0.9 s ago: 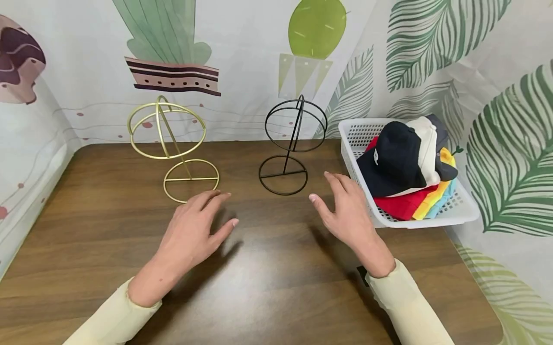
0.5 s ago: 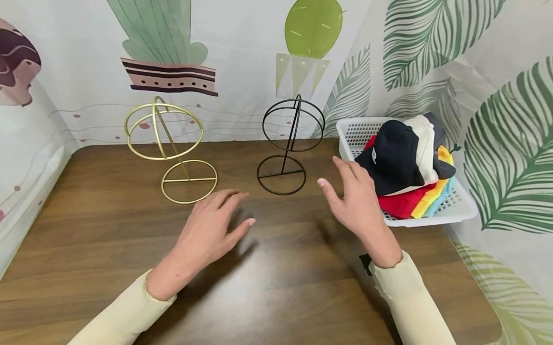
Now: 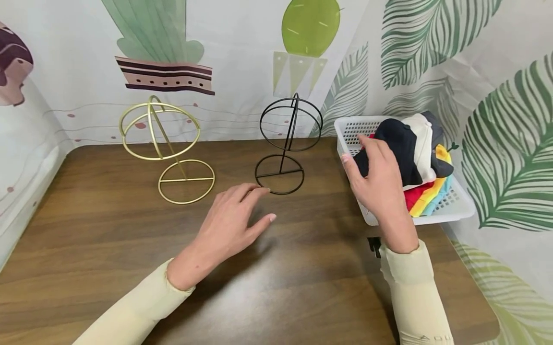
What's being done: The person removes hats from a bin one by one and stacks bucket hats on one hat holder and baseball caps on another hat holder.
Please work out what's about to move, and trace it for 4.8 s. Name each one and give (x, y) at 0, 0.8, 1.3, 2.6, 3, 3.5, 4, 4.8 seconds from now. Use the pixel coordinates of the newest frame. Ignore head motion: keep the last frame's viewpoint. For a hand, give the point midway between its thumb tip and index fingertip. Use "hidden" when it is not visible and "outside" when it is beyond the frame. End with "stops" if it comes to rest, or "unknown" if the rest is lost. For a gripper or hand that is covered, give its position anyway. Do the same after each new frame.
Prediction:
navy baseball cap with white R: (397, 151) (397, 151) (397, 151) (397, 151) (390, 158) stops
left hand: (266, 202) (303, 207) (328, 210) (365, 209) (368, 213) stops
right hand: (344, 146) (387, 115) (405, 113) (408, 117) (398, 122) (396, 129) stops

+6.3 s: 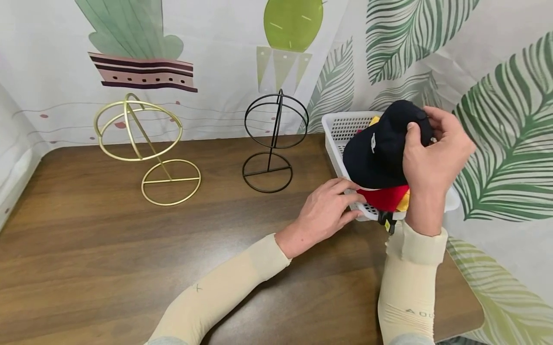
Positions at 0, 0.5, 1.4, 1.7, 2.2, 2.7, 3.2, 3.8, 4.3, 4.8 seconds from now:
navy baseball cap with white R: (385, 146) (389, 144) (396, 147) (392, 151) (378, 160) (351, 170) (324, 182) (307, 189) (299, 188) (299, 184)
left hand: (356, 208) (356, 207) (348, 205) (333, 207) (302, 196) (280, 197) (270, 209) (263, 211) (257, 212) (245, 209)
right hand: (413, 114) (423, 114) (438, 118) (437, 121) (426, 130) (395, 137) (360, 145) (341, 145) (337, 139) (352, 134)

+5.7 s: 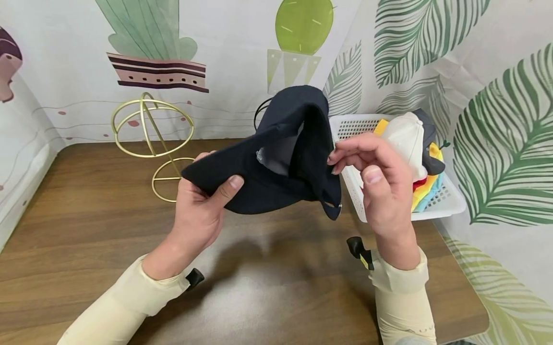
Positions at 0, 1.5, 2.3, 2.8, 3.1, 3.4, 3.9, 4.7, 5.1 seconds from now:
navy baseball cap with white R: (278, 158) (272, 154) (274, 155) (277, 153) (269, 150) (268, 148) (276, 162) (286, 177) (290, 172)
left hand: (234, 170) (221, 156) (218, 156) (219, 168) (217, 171) (216, 179) (248, 204) (283, 229) (288, 233)
right hand: (344, 155) (341, 156) (375, 138) (367, 151) (340, 168) (326, 179) (336, 148) (337, 142) (344, 138)

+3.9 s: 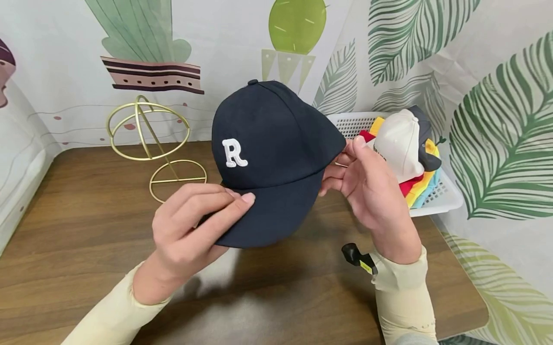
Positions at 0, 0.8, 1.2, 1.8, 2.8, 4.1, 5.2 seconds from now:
navy baseball cap with white R: (270, 161) (281, 176) (285, 171) (285, 174) (279, 163) (274, 132) (278, 141)
left hand: (241, 204) (278, 228) (283, 232) (199, 162) (215, 129) (227, 100) (236, 114)
right hand: (329, 146) (332, 140) (338, 136) (337, 136) (330, 126) (314, 98) (311, 112)

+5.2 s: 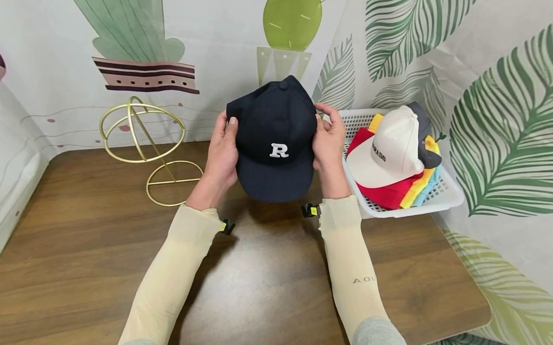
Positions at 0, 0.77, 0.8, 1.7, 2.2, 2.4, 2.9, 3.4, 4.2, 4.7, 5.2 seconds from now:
left hand: (232, 113) (236, 126) (236, 126) (237, 129) (234, 131) (235, 129) (233, 128) (230, 133) (227, 130) (223, 120) (224, 117)
right hand: (308, 110) (306, 125) (306, 125) (306, 128) (306, 129) (306, 129) (305, 129) (305, 129) (307, 126) (313, 118) (327, 110)

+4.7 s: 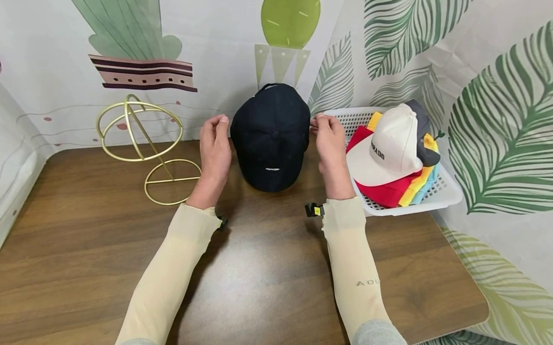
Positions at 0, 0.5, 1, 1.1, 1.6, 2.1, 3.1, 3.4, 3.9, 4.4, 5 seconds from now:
left hand: (221, 118) (222, 115) (236, 114) (243, 117) (272, 135) (304, 160) (340, 184) (349, 186) (352, 195) stops
right hand: (312, 117) (325, 108) (341, 101) (345, 99) (370, 96) (395, 96) (418, 110) (410, 112) (403, 126) (394, 133) (387, 135)

